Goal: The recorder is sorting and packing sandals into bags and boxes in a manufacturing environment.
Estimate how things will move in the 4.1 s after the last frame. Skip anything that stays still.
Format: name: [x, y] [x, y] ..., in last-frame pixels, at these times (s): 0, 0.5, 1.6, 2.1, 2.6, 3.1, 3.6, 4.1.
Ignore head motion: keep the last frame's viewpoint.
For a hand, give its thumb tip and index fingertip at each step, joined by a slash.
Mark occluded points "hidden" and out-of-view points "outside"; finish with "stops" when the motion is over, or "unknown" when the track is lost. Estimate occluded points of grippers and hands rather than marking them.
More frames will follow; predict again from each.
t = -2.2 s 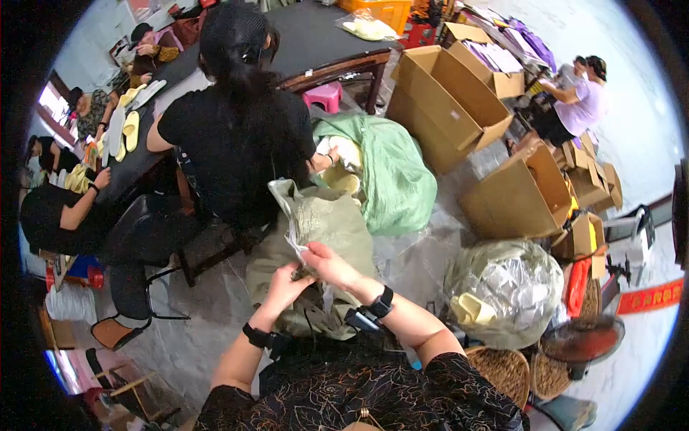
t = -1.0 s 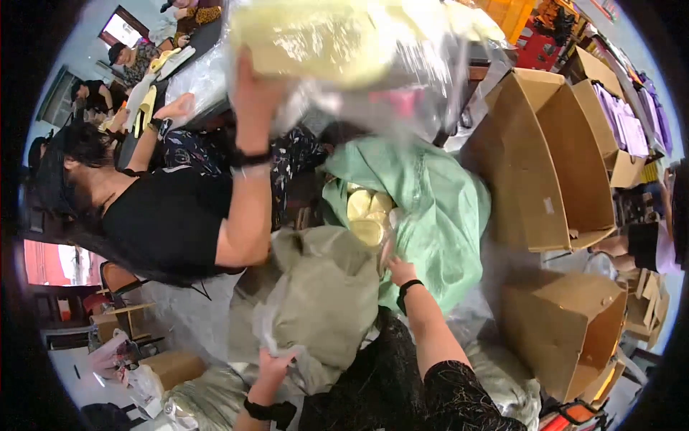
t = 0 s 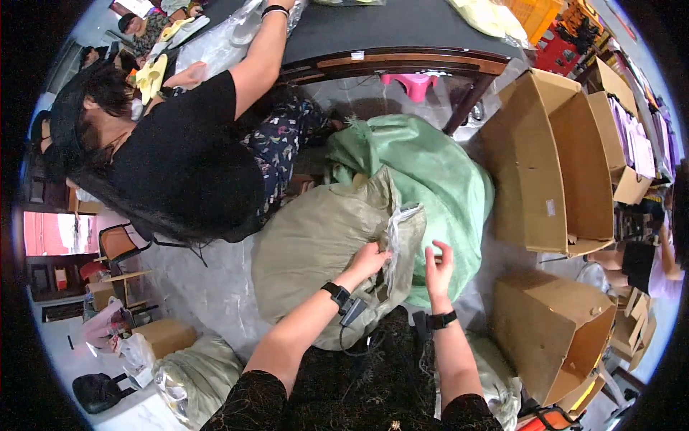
olive woven sack: [328, 248] [322, 244] [328, 261] [337, 265] [343, 264] [339, 267] [311, 272] [325, 262]
left hand: [393, 253]/[388, 251] [381, 263]/[376, 254] [256, 316]/[252, 319] [268, 298]/[276, 304] [271, 302]/[272, 300] [256, 306]/[264, 300] [236, 311]/[245, 306] [236, 317]/[244, 308]
right hand: [423, 257]/[435, 246] [360, 291]/[383, 271] [388, 287]/[401, 270] [410, 324]/[423, 311] [349, 331]/[360, 327] [359, 339]/[365, 332] [346, 311]/[354, 305] [385, 252]/[390, 248]

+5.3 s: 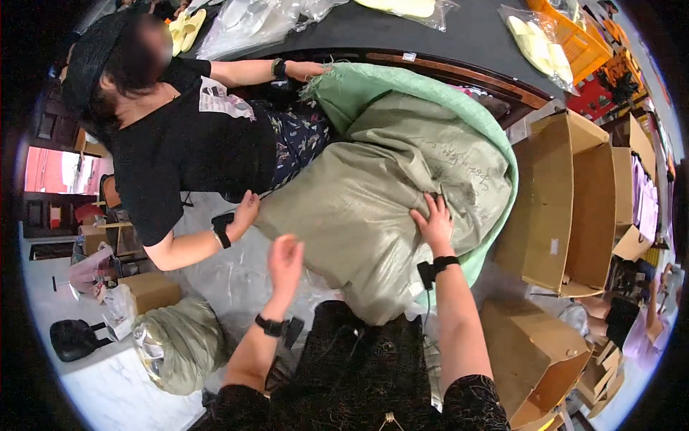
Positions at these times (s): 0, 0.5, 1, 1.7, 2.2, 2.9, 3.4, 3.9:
olive woven sack: [388, 199] [376, 208] [380, 210] [441, 254] [437, 172] [407, 163] [546, 206] [613, 276]
light green woven sack: [431, 97] [431, 97] [431, 97] [431, 97] [466, 241] [465, 226] [506, 272] [473, 323]
left hand: [304, 246]/[296, 239] [281, 241]/[281, 249] [272, 239]/[272, 250] [397, 219]/[391, 214] [389, 127]/[374, 128] [305, 147]/[298, 128] [460, 117]/[447, 59] unknown
right hand: [411, 214]/[427, 194] [432, 261]/[449, 254] [387, 326]/[388, 327] [550, 259]/[546, 250] [511, 241]/[506, 239] [454, 245]/[454, 243] [504, 324]/[503, 317] [555, 263]/[561, 255]

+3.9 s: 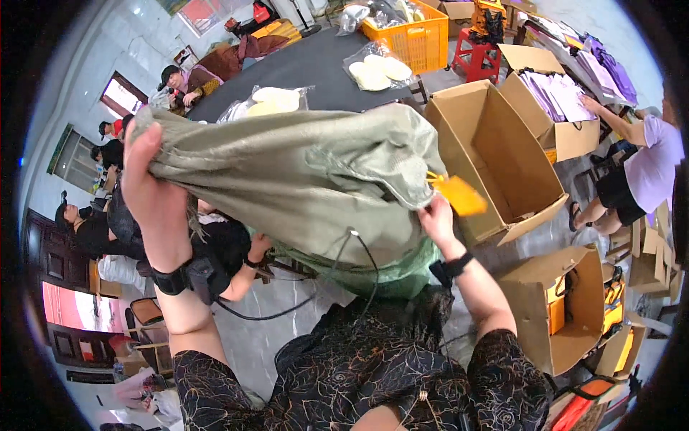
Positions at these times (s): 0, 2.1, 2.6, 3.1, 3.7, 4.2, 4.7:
olive woven sack: [312, 178] hidden hidden [228, 345] [258, 370] [194, 408] [167, 398]
light green woven sack: [382, 275] [396, 248] [374, 220] [359, 218] [334, 220] [233, 291] [233, 291]
right hand: [422, 202]/[423, 195] [414, 233]/[425, 238] [414, 210]/[413, 208] [452, 190]/[453, 188] [311, 284]/[317, 275] [237, 360]/[260, 357] [171, 360]/[173, 362]

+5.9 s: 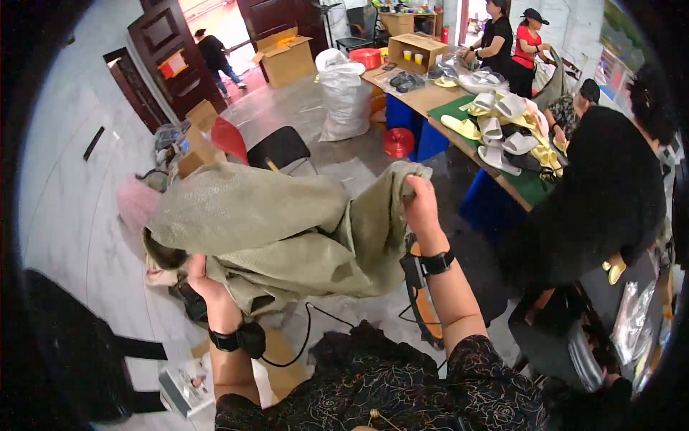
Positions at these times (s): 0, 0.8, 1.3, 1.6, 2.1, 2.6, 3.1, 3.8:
olive woven sack: [285, 232] [401, 98] [402, 105] [391, 97] [380, 102] [410, 109] [415, 128] [419, 116]
left hand: [195, 247]/[201, 228] [409, 111]/[416, 105] [385, 80]/[393, 78] [363, 73]/[368, 72] [345, 85]/[349, 82] [415, 120]/[421, 121] [420, 125]/[419, 129] [430, 122]/[426, 123]
right hand: [411, 178]/[404, 174] [427, 106]/[430, 101] [428, 160]/[442, 158] [424, 135]/[440, 136] [413, 135]/[415, 138] [422, 139]/[431, 143] [434, 137]/[432, 147] [433, 132]/[434, 135]

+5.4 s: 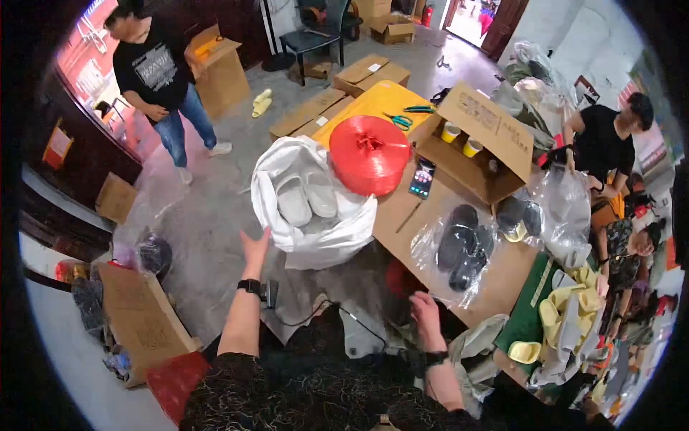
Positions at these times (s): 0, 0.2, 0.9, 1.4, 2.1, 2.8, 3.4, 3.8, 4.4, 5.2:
white woven sack: [312, 205] [318, 204] [289, 230] [266, 252] [345, 280] outside outside hidden hidden hidden
red twine roll: [368, 154] [368, 154] [376, 156] [385, 154] [385, 154] [385, 154] hidden hidden hidden hidden
left hand: [271, 230]/[242, 229] [273, 215]/[251, 214] [208, 251]/[213, 245] [202, 255]/[210, 259] [283, 273]/[282, 275] outside/[449, 423] unknown
right hand: [415, 296]/[415, 292] [364, 226]/[372, 215] [367, 182]/[368, 167] [329, 225]/[350, 213] [402, 337]/[404, 324] outside unknown

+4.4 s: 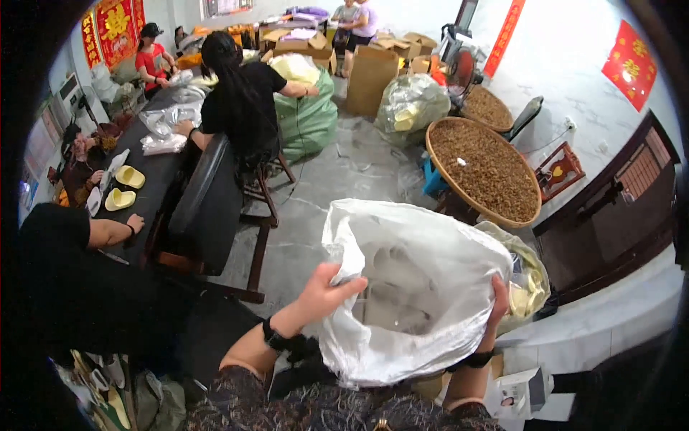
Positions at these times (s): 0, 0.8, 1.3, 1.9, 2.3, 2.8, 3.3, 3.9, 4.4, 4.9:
light green woven sack: [304, 108] [304, 108] [304, 108] [304, 108] [278, 108] [283, 72] [287, 68] stops
white woven sack: [411, 289] [379, 86] [346, 74] [334, 76] [330, 83] [329, 79] [324, 76] [333, 89] [329, 84] [328, 62]
left hand: [361, 283]/[359, 286] [354, 75]/[353, 76] [363, 81]/[348, 80] [336, 80]/[332, 80] [337, 82]/[334, 83] [332, 78]/[329, 80] [328, 77]/[324, 78] [343, 71]/[337, 71] [401, 142]/[403, 145] [364, 141]/[359, 143]
right hand: [494, 277]/[488, 260] [412, 91]/[408, 90] [355, 73]/[351, 75] [329, 67]/[328, 70] [307, 73]/[304, 76] [293, 45]/[291, 48] [313, 57]/[305, 54] [343, 91]/[334, 97] [333, 75]/[328, 81] [340, 17]/[333, 9]

